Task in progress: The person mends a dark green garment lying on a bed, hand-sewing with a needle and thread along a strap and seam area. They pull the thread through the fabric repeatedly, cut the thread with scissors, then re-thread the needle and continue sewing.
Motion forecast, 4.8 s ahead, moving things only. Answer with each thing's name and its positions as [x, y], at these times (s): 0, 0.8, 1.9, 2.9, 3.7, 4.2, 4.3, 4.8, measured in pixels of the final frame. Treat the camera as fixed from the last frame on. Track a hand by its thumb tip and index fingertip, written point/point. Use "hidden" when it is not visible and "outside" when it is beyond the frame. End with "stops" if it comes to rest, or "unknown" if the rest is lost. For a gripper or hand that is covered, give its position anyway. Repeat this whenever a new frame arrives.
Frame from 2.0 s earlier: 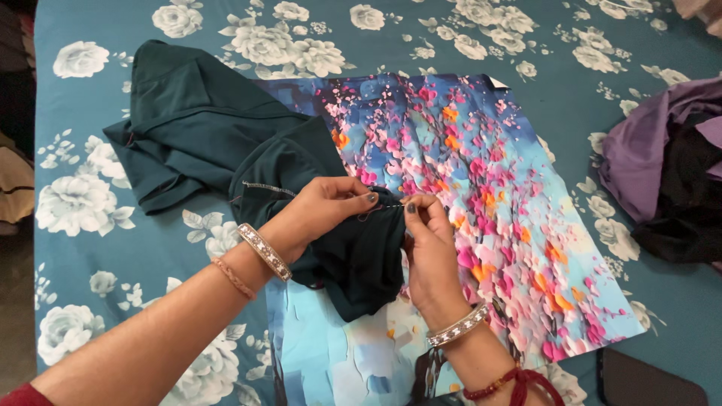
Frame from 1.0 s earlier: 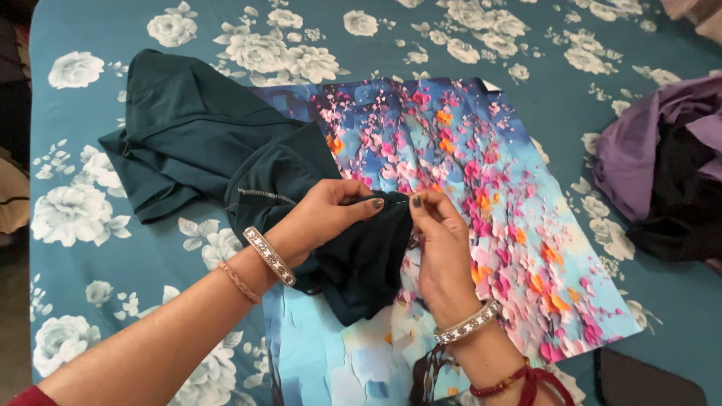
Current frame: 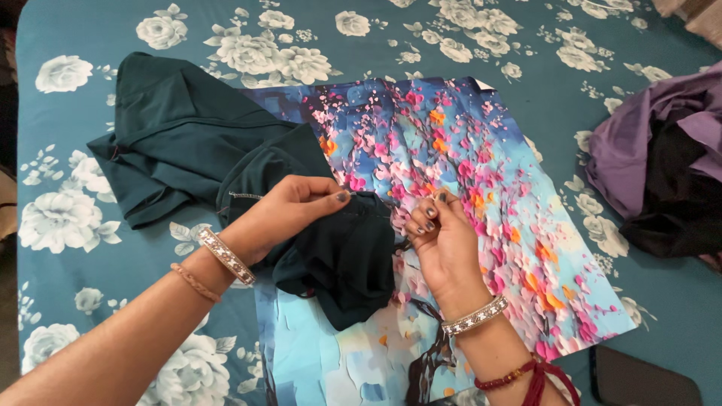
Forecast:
sewing needle with thread: [433, 194] [374, 196] [325, 200] [345, 207] [344, 207] [351, 216] stops
left hand: [344, 199]/[345, 216] [363, 203]/[364, 204] [316, 162]/[316, 150] [327, 176]/[325, 168] [329, 191]/[331, 187] [329, 217]/[342, 213] stops
right hand: [435, 198]/[438, 199] [392, 195]/[380, 192] [362, 243]/[353, 192] [363, 231]/[355, 228] [374, 225]/[370, 204] [375, 225]/[375, 202] stops

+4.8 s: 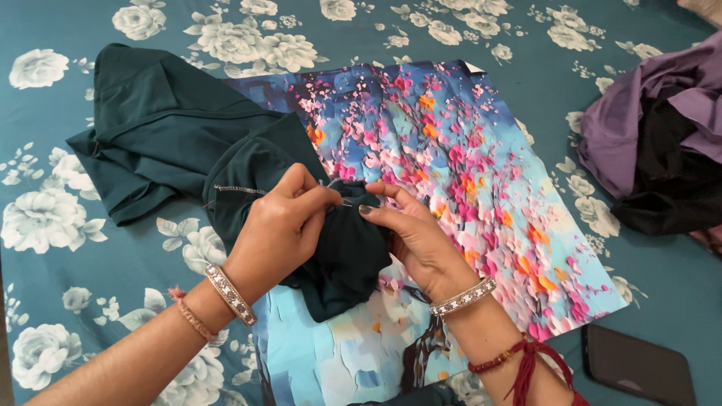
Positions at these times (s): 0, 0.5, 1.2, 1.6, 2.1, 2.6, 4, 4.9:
left hand: [322, 205]/[336, 200] [330, 210]/[338, 204] [324, 210]/[338, 204] [328, 218]/[346, 208] [336, 207]/[348, 201] [339, 199]/[349, 195] [337, 205]/[349, 199] [328, 199]/[340, 197]
right hand: [369, 211]/[369, 190] [368, 210]/[370, 196] [366, 214]/[373, 201] [371, 215]/[380, 199] stops

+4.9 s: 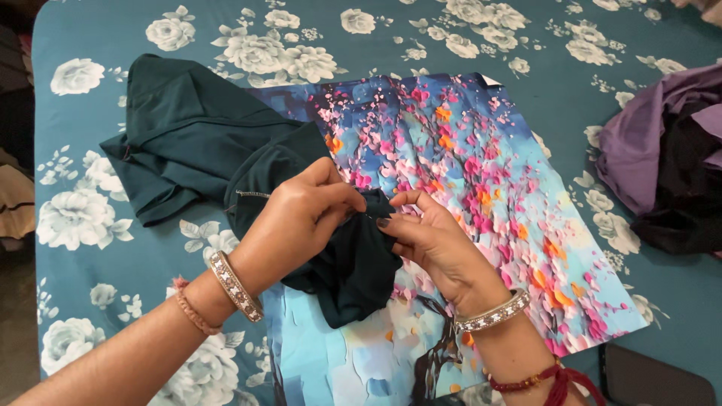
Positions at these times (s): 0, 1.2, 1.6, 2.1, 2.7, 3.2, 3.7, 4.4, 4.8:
sewing needle with thread: [369, 214] [386, 152] [361, 186] [357, 166] [354, 187] [361, 203] [369, 198] [370, 202] hidden
left hand: [346, 207]/[358, 206] [361, 146]/[374, 141] [342, 188]/[353, 179] [344, 153]/[315, 143] [335, 182]/[344, 175] [342, 198]/[349, 194] [352, 190]/[356, 189] [358, 201]/[359, 176] [340, 232]/[356, 218]
right hand: [385, 220]/[394, 204] [405, 165]/[414, 148] [373, 202]/[382, 192] [372, 191]/[386, 180] [371, 207]/[382, 196] [374, 212]/[385, 199] [376, 209]/[389, 202] [378, 212]/[389, 204] [376, 215]/[378, 202]

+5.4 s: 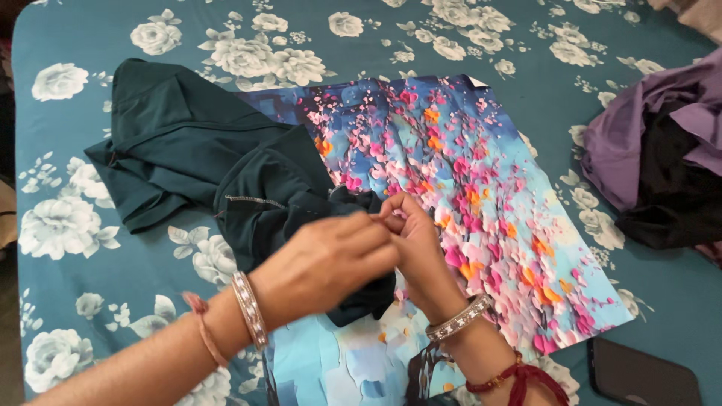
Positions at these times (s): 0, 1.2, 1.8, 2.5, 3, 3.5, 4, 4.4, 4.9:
left hand: [371, 275]/[383, 259] [334, 206]/[338, 203] [339, 211]/[344, 208] [345, 207]/[345, 205] [345, 206]/[348, 198] [354, 202]/[359, 191] [366, 215]/[367, 210] [357, 205]/[355, 202] [354, 219]/[358, 211]
right hand: [372, 229]/[384, 218] [370, 221]/[368, 200] [374, 215]/[366, 199] [372, 223]/[369, 197] [370, 222]/[379, 205] [371, 218]/[383, 207] [370, 221]/[381, 199] [368, 217]/[378, 204] [380, 212]/[394, 204]

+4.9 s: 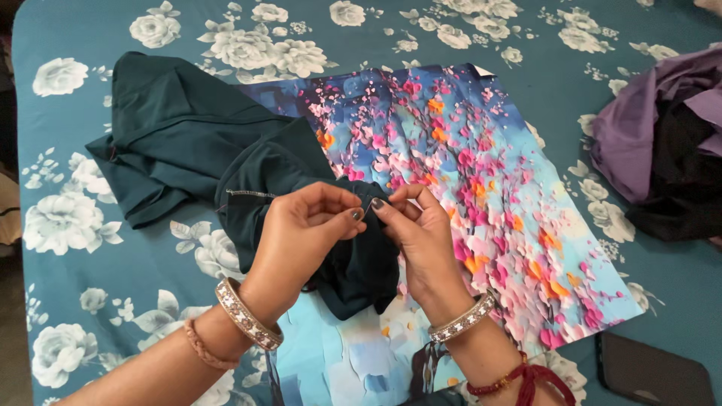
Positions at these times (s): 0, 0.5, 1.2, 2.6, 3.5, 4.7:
dark green garment: [244, 178] [246, 179] [248, 179] [246, 177] [255, 158] [257, 157]
sewing needle with thread: [365, 211] [362, 209] [364, 206] [368, 205] [392, 178] [392, 178]
left hand: [354, 214]/[358, 206] [349, 219]/[354, 218] [353, 217]/[357, 216] [350, 211]/[340, 214] [322, 241]/[334, 236] [324, 245]/[332, 246]
right hand: [381, 207]/[394, 199] [377, 210]/[392, 206] [373, 210]/[371, 194] [363, 233]/[363, 226] [339, 268]/[339, 254] [363, 254]/[351, 233]

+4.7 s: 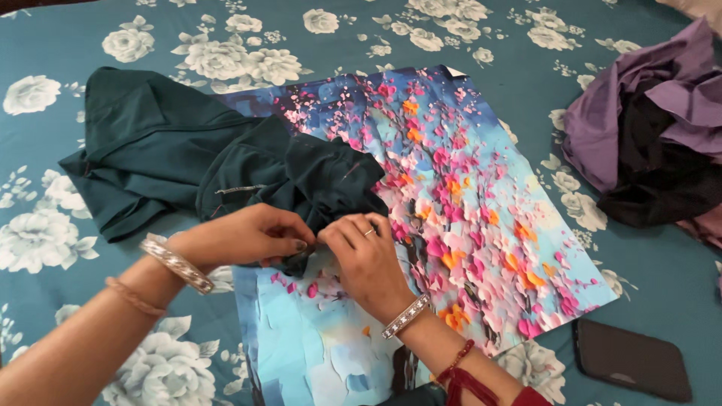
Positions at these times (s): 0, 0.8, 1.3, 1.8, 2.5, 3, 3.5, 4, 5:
sewing needle with thread: [353, 170] [353, 170] [359, 183] [386, 163] [383, 164] stops
small black-handled scissors: hidden [309, 199] [342, 214] [346, 222] [342, 219] [345, 218] [344, 216] [365, 224] [372, 209]
left hand: [298, 248]/[308, 249] [291, 218]/[307, 215] [339, 226]/[352, 231] [343, 238]/[359, 237] [336, 231]/[355, 236] [339, 230]/[358, 236] [336, 223]/[355, 232] [357, 236]/[379, 242] [367, 219]/[384, 227]
right hand: [337, 255]/[323, 235] [385, 186]/[363, 161] [362, 183]/[361, 181] [383, 174]/[382, 172] stops

